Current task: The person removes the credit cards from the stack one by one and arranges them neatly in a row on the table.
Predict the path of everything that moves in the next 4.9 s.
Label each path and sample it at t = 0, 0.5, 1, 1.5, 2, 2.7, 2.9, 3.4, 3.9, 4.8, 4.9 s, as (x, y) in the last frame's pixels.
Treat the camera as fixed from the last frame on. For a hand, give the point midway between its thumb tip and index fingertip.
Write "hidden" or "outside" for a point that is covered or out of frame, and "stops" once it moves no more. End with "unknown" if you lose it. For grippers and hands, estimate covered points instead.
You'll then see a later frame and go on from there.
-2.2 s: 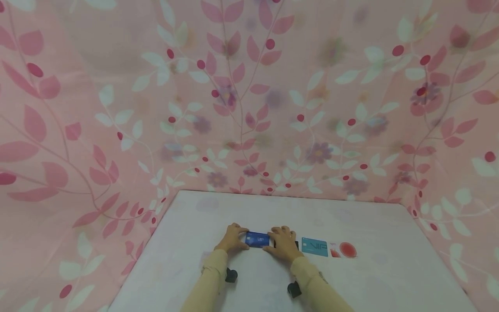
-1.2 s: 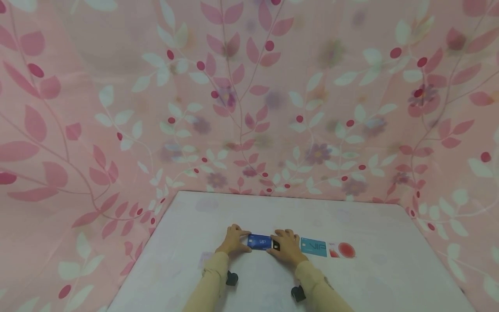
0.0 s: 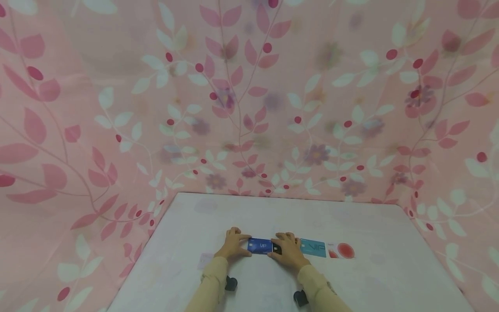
left hand: (249, 247) (249, 247) (248, 247) (242, 245) (227, 258) (206, 259) (198, 258) (188, 263) (189, 267) (201, 263) (201, 263)
right hand: (268, 249) (268, 249) (268, 249) (261, 247) (245, 263) (225, 269) (222, 267) (216, 267) (211, 268) (215, 265) (215, 265)

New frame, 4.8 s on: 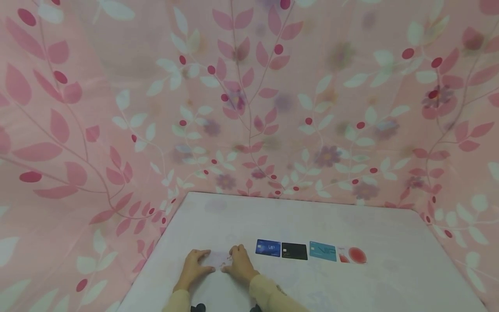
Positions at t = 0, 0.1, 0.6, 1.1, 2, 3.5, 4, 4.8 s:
pale pink floral card: (219, 260) (219, 259) (218, 260) (217, 260) (217, 261) (240, 238) (243, 241) (247, 244)
left hand: (210, 262) (210, 261) (210, 261) (209, 260) (206, 264) (231, 241) (234, 244) (236, 246)
right hand: (223, 265) (223, 265) (223, 265) (225, 262) (224, 264) (246, 243) (250, 246) (254, 248)

